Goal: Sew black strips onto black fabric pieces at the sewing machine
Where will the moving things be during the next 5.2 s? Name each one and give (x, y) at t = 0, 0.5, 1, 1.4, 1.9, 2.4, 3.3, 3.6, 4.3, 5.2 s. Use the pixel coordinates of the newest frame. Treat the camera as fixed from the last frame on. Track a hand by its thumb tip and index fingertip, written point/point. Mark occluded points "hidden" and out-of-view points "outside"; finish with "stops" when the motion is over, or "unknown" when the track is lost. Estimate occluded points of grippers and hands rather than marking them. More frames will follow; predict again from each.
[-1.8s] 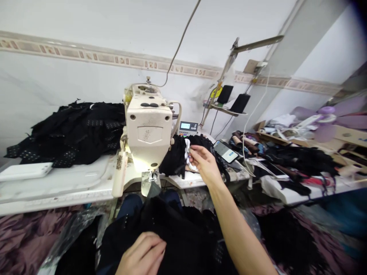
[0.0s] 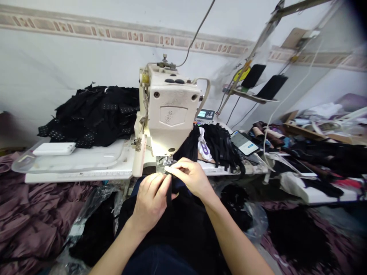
black studded fabric piece: (172, 215) (172, 214) (172, 214) (172, 215) (166, 215) (171, 228) (175, 215) (175, 216) (164, 210) (178, 233)
narrow black strip: (169, 191) (174, 186) (171, 185) (168, 188) (171, 179) (173, 192) (172, 170) (172, 171) hidden hidden
left hand: (170, 188)/(172, 177) (162, 183)/(174, 175) (166, 182)/(173, 170) (159, 187)/(168, 173) (166, 181)/(163, 189) (174, 207)/(176, 195) (170, 186)/(171, 171) (169, 186)/(171, 171) (131, 189)/(131, 186) (175, 223)/(180, 219)
right hand: (167, 168)/(168, 172) (176, 177)/(174, 187) (176, 174)/(174, 181) (182, 176)/(182, 181) (166, 190)/(177, 191) (173, 180)/(175, 181) (171, 153)/(169, 152) (170, 152)/(169, 152) unknown

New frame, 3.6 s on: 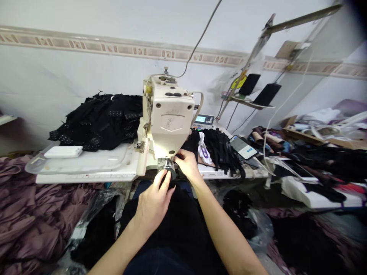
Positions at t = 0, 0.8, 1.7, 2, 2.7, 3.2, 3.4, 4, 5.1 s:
black studded fabric piece: (175, 215) (165, 211) (178, 232) (178, 231) (175, 227) (174, 218) (174, 214) stops
left hand: (170, 187)/(171, 173) (134, 190)/(134, 187) (176, 223)/(180, 219) (171, 223)/(173, 218) (167, 207)/(169, 201) (170, 193)/(177, 181) (168, 191)/(176, 181) (171, 191)/(179, 181) (176, 188)/(176, 175)

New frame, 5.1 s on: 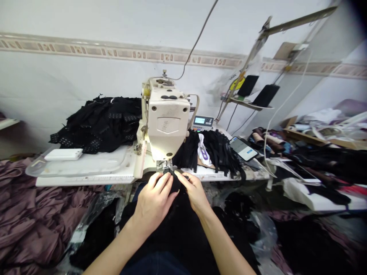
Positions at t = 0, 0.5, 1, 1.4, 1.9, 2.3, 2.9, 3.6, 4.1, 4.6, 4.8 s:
black studded fabric piece: (175, 218) (176, 220) (179, 203) (215, 216) (229, 268) hidden hidden hidden hidden hidden hidden
black studded fabric piece: hidden hidden (169, 228) (169, 228) (169, 228) (163, 228) (170, 225) (154, 228) (170, 232) (175, 229) (167, 218)
left hand: (174, 191)/(175, 177) (172, 189)/(174, 175) (145, 204)/(149, 198) (165, 224)/(168, 215) (163, 221)/(165, 214) (134, 220)/(132, 216) (187, 233)/(181, 205) (129, 213)/(141, 216) (179, 228)/(176, 221) (175, 205)/(170, 214) (163, 187)/(161, 194)
right hand: (177, 172)/(177, 180) (179, 174)/(172, 176) (180, 223)/(178, 216) (218, 208)/(219, 212) (200, 241)/(200, 226) (207, 249)/(220, 252) (185, 203)/(176, 204) (154, 225)/(158, 224) (172, 217)/(177, 224) (172, 195)/(174, 198) (167, 177)/(167, 181)

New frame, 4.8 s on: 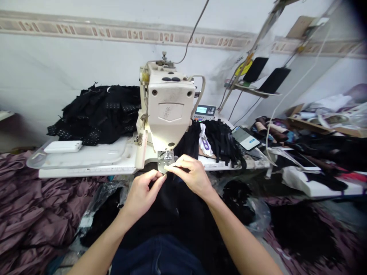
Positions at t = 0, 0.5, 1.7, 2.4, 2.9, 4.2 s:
black studded fabric piece: (169, 206) (174, 207) (176, 201) (166, 195) (168, 210) (169, 216)
left hand: (165, 177)/(163, 184) (170, 185)/(177, 176) (176, 178)/(177, 165) (156, 170)/(158, 171) (193, 232)/(192, 234) (174, 206)/(173, 213)
right hand: (169, 167)/(169, 171) (169, 166)/(166, 166) (181, 165)/(180, 169) (178, 171)/(172, 176) unknown

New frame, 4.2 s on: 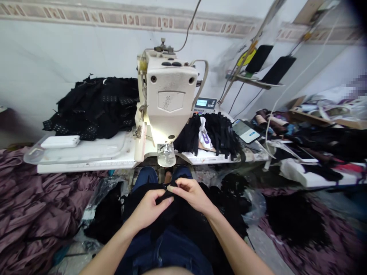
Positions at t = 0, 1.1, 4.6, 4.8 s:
black studded fabric piece: (169, 208) (174, 198) hidden (174, 200)
narrow black strip: hidden hidden (188, 201) (177, 188)
left hand: (174, 198)/(173, 204) (171, 174)/(173, 159) unknown

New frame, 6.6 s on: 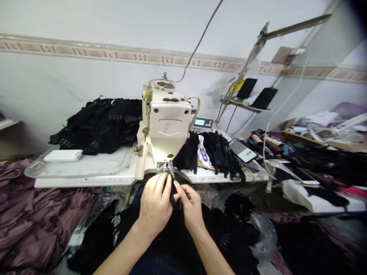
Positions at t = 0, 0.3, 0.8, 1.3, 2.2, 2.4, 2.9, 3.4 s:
black studded fabric piece: (173, 222) (174, 222) (161, 215) (172, 228) (175, 222) (176, 221) (168, 212) (171, 218)
narrow black strip: (173, 192) (173, 191) (168, 185) (171, 196) (172, 176) (172, 176) (179, 182) (188, 181)
left hand: (172, 191)/(172, 176) (167, 192)/(172, 177) (160, 181)/(158, 190) (167, 202)/(167, 189) (171, 189)/(171, 175) (172, 188)/(171, 173) (151, 216)/(151, 218) (132, 225)/(126, 232)
right hand: (177, 185)/(175, 195) (178, 184)/(177, 192) (163, 195)/(171, 201) (175, 188)/(174, 187) (170, 161)/(168, 160) (170, 159)/(169, 158) (176, 198)/(176, 197) (197, 194)/(202, 201)

